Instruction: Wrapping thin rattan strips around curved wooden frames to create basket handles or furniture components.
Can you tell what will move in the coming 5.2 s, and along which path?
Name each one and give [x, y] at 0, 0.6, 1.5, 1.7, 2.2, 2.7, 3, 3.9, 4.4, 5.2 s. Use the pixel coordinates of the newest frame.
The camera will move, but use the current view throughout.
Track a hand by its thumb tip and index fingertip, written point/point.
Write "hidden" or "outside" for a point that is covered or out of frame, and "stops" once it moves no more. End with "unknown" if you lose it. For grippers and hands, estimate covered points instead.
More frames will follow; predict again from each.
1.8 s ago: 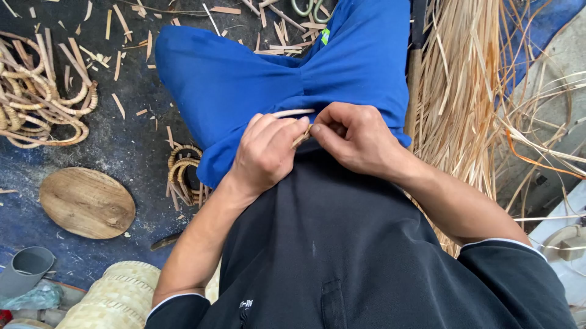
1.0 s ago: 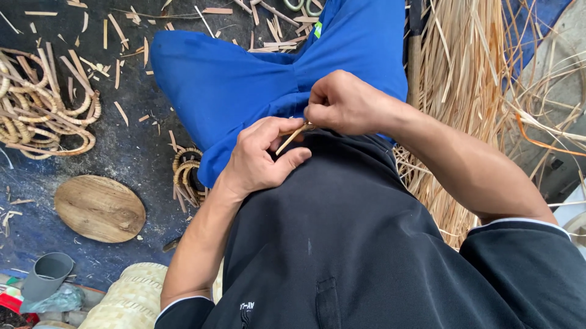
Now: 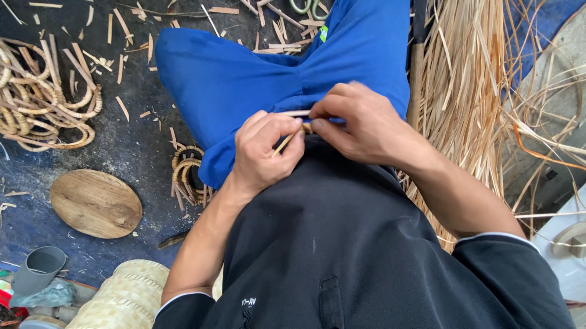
rattan-wrapped U-shaped handle: [300, 124] [250, 124] [234, 124] [233, 124] [293, 140] [285, 129] [290, 118] [281, 105] [288, 119] [276, 132]
left hand: [299, 130]/[295, 127] [307, 165]/[297, 173] [303, 152]/[288, 165] [298, 156]/[290, 158] [295, 149]/[294, 133] [286, 128]/[288, 118] [285, 118]/[284, 109] [275, 117]/[269, 109] [285, 125]/[285, 119] [280, 131]/[266, 118]
right hand: [316, 123]/[318, 116] [317, 163]/[315, 159] [317, 148]/[319, 144] [312, 156]/[318, 150] [319, 139]/[324, 133] [301, 113]/[307, 117] [298, 104]/[298, 105] [291, 128]/[279, 113] [298, 119]/[301, 115] [290, 132]/[288, 117]

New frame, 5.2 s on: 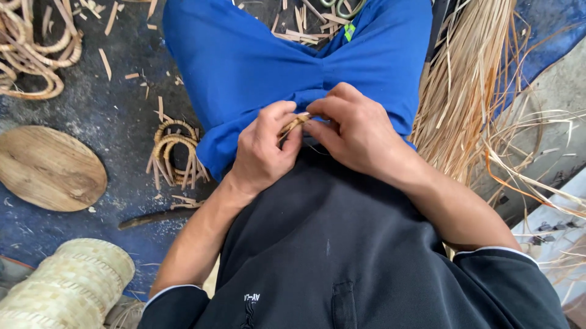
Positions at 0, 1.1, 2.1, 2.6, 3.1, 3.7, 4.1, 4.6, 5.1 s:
rattan-wrapped U-shaped handle: [295, 123] [312, 138] [311, 191] [288, 203] [294, 190] [289, 195] [299, 189] [295, 186] [301, 192]
left hand: [299, 123]/[291, 105] [305, 153]/[300, 144] [299, 185]/[323, 167] [256, 199]/[259, 186] [250, 177]/[258, 164] [257, 175]/[264, 170] [257, 172]/[263, 170] [253, 173]/[261, 166] [270, 181]/[282, 172]
right hand: [310, 126]/[311, 110] [317, 147]/[329, 148] [308, 155]/[306, 159] [287, 176]/[262, 191] [278, 165]/[280, 154] [283, 182]/[315, 173] [301, 175]/[335, 170] [306, 190]/[322, 179] [317, 195]/[340, 183]

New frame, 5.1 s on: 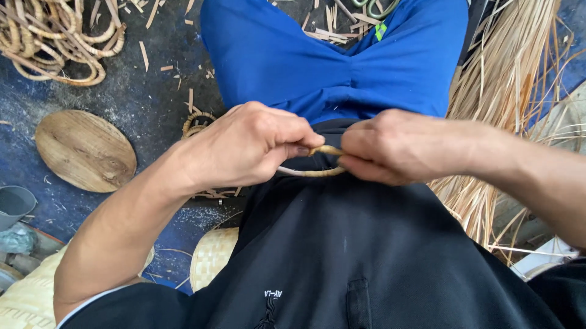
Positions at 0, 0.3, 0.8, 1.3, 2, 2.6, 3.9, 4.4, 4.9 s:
rattan-wrapped U-shaped handle: [331, 164] [346, 172] [321, 199] [337, 221] [346, 186] [339, 197] [323, 130] [349, 133] [355, 148]
left hand: [304, 150]/[316, 142] [300, 163]/[310, 160] [300, 192]/[296, 188] [332, 243]/[310, 227] [331, 174]/[318, 163] [321, 243]/[322, 222] [312, 155]/[307, 155] [338, 153]/[331, 146] [333, 162]/[304, 153]
right hand: [346, 170]/[369, 160] [377, 186]/[402, 168] [332, 198]/[365, 183] [352, 261]/[390, 245] [348, 183]/[380, 180] [344, 261]/[378, 242] [336, 164]/[354, 156] [363, 178]/[372, 151] [368, 205]/[386, 189]

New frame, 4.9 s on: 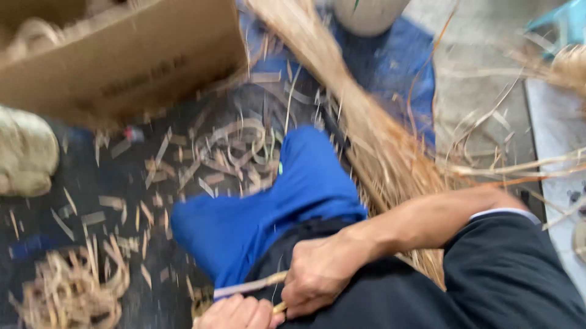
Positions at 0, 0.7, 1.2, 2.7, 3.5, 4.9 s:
rattan-wrapped U-shaped handle: [277, 285] [192, 255] [186, 255] [204, 249] [200, 322] hidden
green-handled scissors: [267, 142] [271, 146] [271, 147] [247, 234] [269, 121] [278, 125]
left hand: [276, 304]/[252, 312] [184, 294]/[176, 282] [186, 288]/[182, 283] [208, 267]/[197, 253] outside unknown
right hand: [299, 319]/[309, 299] [273, 178]/[279, 170] [273, 172]/[280, 161] [275, 231]/[280, 206] [280, 129]/[286, 127] [438, 39]/[472, 21]

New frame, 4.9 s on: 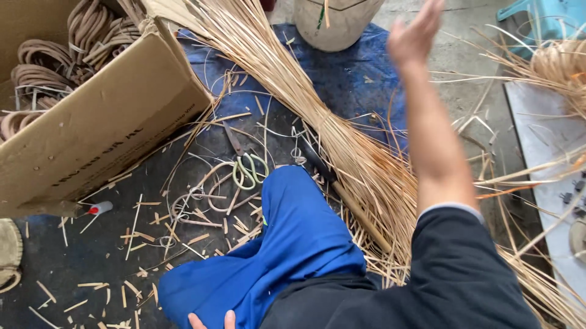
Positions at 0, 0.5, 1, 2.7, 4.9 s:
long orange rattan strip: hidden [418, 71] hidden [254, 115] [285, 140]
right hand: [398, 22]/outside [421, 2]/[418, 12] [474, 214]/[459, 193] [256, 98]/[260, 104] unknown

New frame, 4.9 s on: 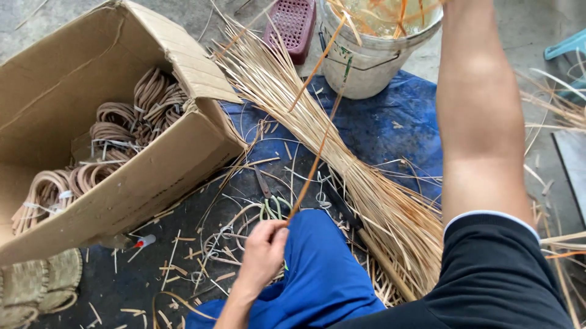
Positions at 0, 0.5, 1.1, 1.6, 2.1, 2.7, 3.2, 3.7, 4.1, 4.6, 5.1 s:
long orange rattan strip: [309, 178] [302, 234] [292, 194] [237, 263] [238, 318] [257, 299] outside [272, 240] [248, 254] [248, 279] [258, 259]
bare U-shaped wooden frame: hidden hidden hidden hidden hidden [246, 214] [246, 214] [246, 214] [246, 214] [250, 218] [236, 313]
left hand: [284, 230]/[284, 223] [264, 315]/[266, 309] outside outside outside outside outside outside outside outside [213, 318]/[223, 302]

